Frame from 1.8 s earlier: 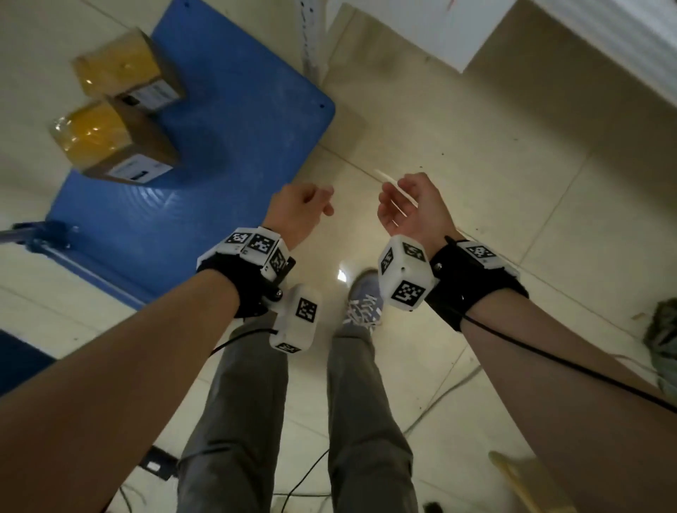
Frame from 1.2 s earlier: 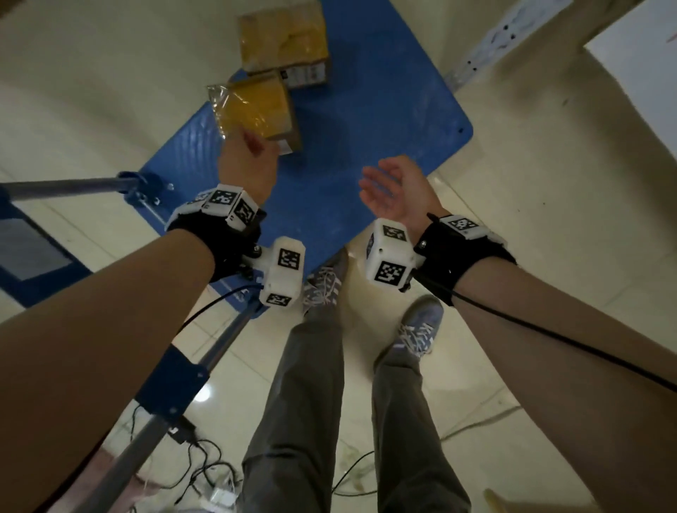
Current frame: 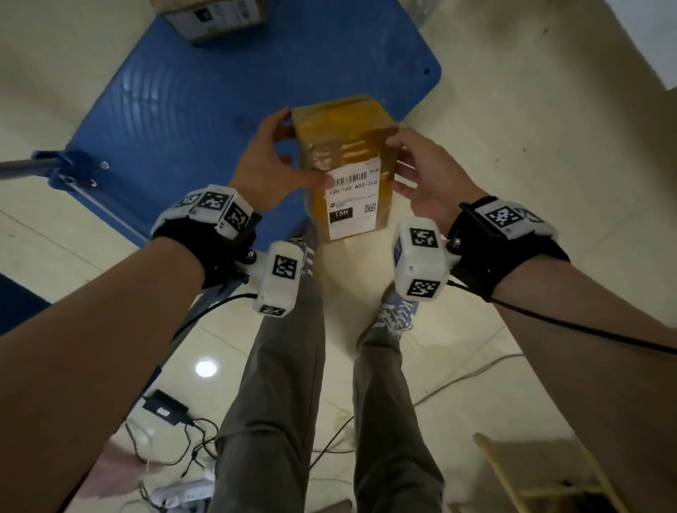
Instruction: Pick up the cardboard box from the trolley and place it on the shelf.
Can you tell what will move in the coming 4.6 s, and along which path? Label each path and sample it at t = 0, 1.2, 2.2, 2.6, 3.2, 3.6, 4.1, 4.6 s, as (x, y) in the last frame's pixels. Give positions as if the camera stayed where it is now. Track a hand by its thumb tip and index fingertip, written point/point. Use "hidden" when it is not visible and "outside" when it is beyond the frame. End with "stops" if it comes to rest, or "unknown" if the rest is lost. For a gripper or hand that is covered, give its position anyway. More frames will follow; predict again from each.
yellow-taped cardboard box: (344, 167) (474, 259) (518, 286) (541, 309) (670, 400) outside outside outside
left hand: (329, 179)/(288, 116) (488, 230)/(484, 262) (602, 258)/(581, 249) (636, 258)/(595, 295) outside outside outside outside
right hand: (386, 140)/(383, 135) (570, 275)/(507, 280) (513, 309)/(508, 308) (574, 319)/(517, 299) outside/(658, 369) outside outside outside

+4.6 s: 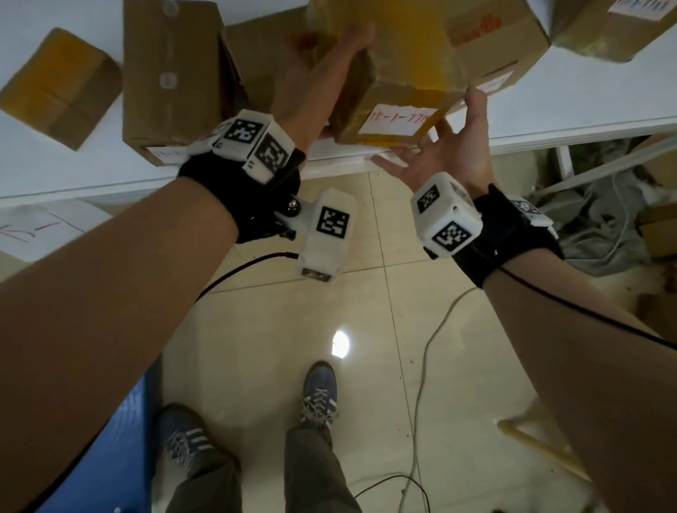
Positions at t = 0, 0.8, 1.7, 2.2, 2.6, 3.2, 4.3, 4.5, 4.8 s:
yellow-taped cardboard box: (394, 69) (404, 88) (370, 47) stops
taped cardboard box with shipping label: outside outside outside outside outside outside (81, 380) outside hidden
small plain cardboard box: (264, 58) (268, 66) hidden hidden hidden hidden (277, 64) stops
left hand: (382, 22)/(341, 43) (327, 123)/(307, 102) (232, 288)/(228, 261) (95, 418)/(92, 395) outside outside outside unknown
right hand: (457, 91)/(414, 106) (439, 122)/(422, 130) (306, 283)/(297, 288) (167, 359)/(161, 364) (56, 378)/(64, 377) (108, 377)/(108, 379) outside unknown

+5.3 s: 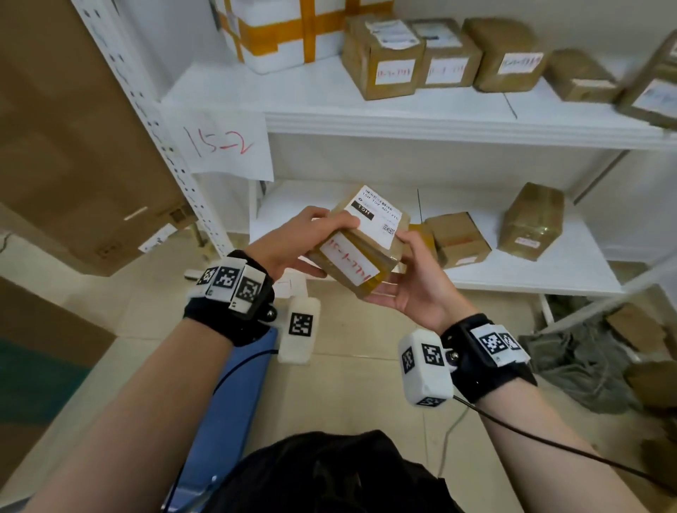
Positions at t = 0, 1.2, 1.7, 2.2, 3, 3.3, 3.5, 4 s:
taped cardboard box with shipping label: (360, 240) (398, 223) (407, 241) (408, 244) (382, 220) stops
left hand: (358, 218)/(340, 220) (401, 165)/(385, 191) (406, 206)/(407, 221) (371, 216)/(374, 235) (363, 261)/(357, 236) (360, 259)/(355, 236) (357, 256)/(354, 232) (355, 251)/(352, 231)
right hand: (394, 233)/(373, 249) (431, 200)/(416, 210) (435, 221)/(431, 231) (423, 229)/(416, 239) (388, 221)/(386, 226) stops

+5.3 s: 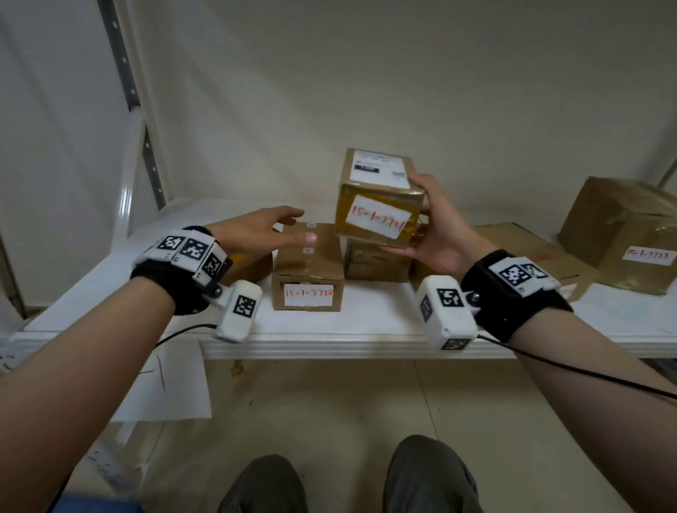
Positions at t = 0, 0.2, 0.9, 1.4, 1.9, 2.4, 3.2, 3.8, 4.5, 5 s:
yellow-taped cardboard box: (425, 273) (425, 273) (425, 273) (425, 273) (425, 273) (425, 273) (458, 231) (367, 191) (325, 264) (340, 246)
taped cardboard box with shipping label: (379, 198) (439, 194) (519, 213) (420, 226) (385, 262) (394, 276) (394, 276) (394, 276) (394, 276) (454, 253)
small plain cardboard box: (377, 261) (377, 261) (388, 235) (254, 193) (272, 219) hidden hidden (267, 224) stops
long narrow cardboard box: (309, 267) (321, 272) (329, 273) (329, 273) (329, 273) (329, 273) (332, 271) (363, 268) (391, 266) (404, 257)
left hand: (324, 238)/(307, 212) (350, 262)/(357, 226) (370, 247)/(370, 208) (255, 202)/(227, 176) (265, 226)/(243, 207) (314, 226)/(302, 210) (342, 256)/(325, 231) (314, 178)/(312, 187) (364, 260)/(346, 215) (390, 280)/(372, 224)
right hand: (407, 177)/(388, 200) (463, 176)/(441, 197) (537, 197)/(504, 214) (426, 199)/(410, 220) (393, 225)/(383, 248) (457, 218)/(461, 224) (445, 215)/(480, 195) (373, 167)/(390, 165) (418, 204)/(415, 209) (492, 248)/(501, 257)

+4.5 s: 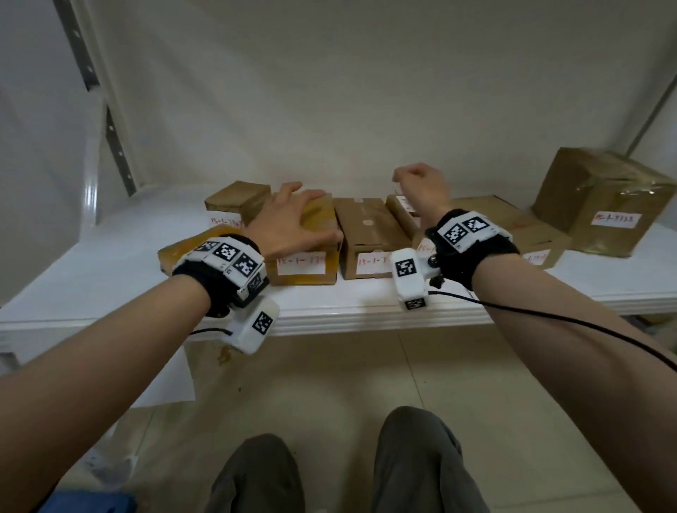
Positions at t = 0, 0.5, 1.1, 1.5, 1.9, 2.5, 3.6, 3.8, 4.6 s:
yellow-taped cardboard box: (305, 241) (321, 222) (323, 196) stops
taped cardboard box with shipping label: (405, 217) (429, 225) (413, 198) (412, 195) (419, 189) stops
small plain cardboard box: (238, 205) (238, 205) (238, 205) (238, 205) (238, 205) (261, 205) (259, 164) stops
long narrow cardboard box: (370, 238) (383, 230) (373, 202) (372, 198) (375, 192) stops
small orange-taped box: (188, 251) (188, 251) (188, 251) (188, 251) (188, 251) (194, 222) (223, 179) stops
wide cardboard box with red print: (513, 231) (502, 221) (473, 196) stops
left hand: (342, 232)/(322, 189) (371, 253)/(351, 199) (360, 216)/(335, 179) (358, 212)/(332, 167) (276, 194)/(247, 161) (218, 229)/(182, 217) (291, 187)/(278, 187) (326, 182)/(315, 187) (407, 109)/(398, 119)
right hand: (394, 175)/(392, 181) (470, 218)/(479, 227) (438, 194)/(443, 198) (431, 195)/(450, 188) (307, 145)/(307, 135) (268, 203)/(248, 193) (326, 160)/(315, 158) (364, 156)/(358, 160) (444, 93)/(437, 104)

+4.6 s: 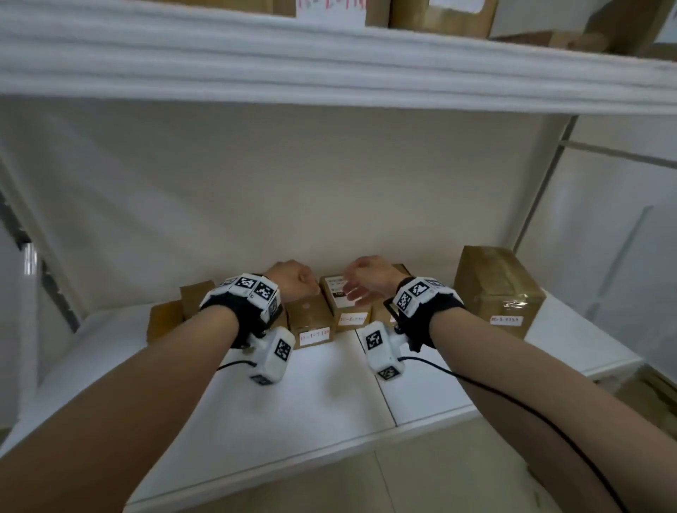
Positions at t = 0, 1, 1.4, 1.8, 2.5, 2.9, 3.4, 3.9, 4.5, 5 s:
small flat cardboard box: hidden outside outside outside outside outside outside outside outside (566, 41)
left hand: (319, 289)/(314, 291) outside outside outside outside outside outside outside outside (598, 2)/(540, 13)
right hand: (347, 273)/(344, 277) outside outside outside outside outside outside outside outside outside

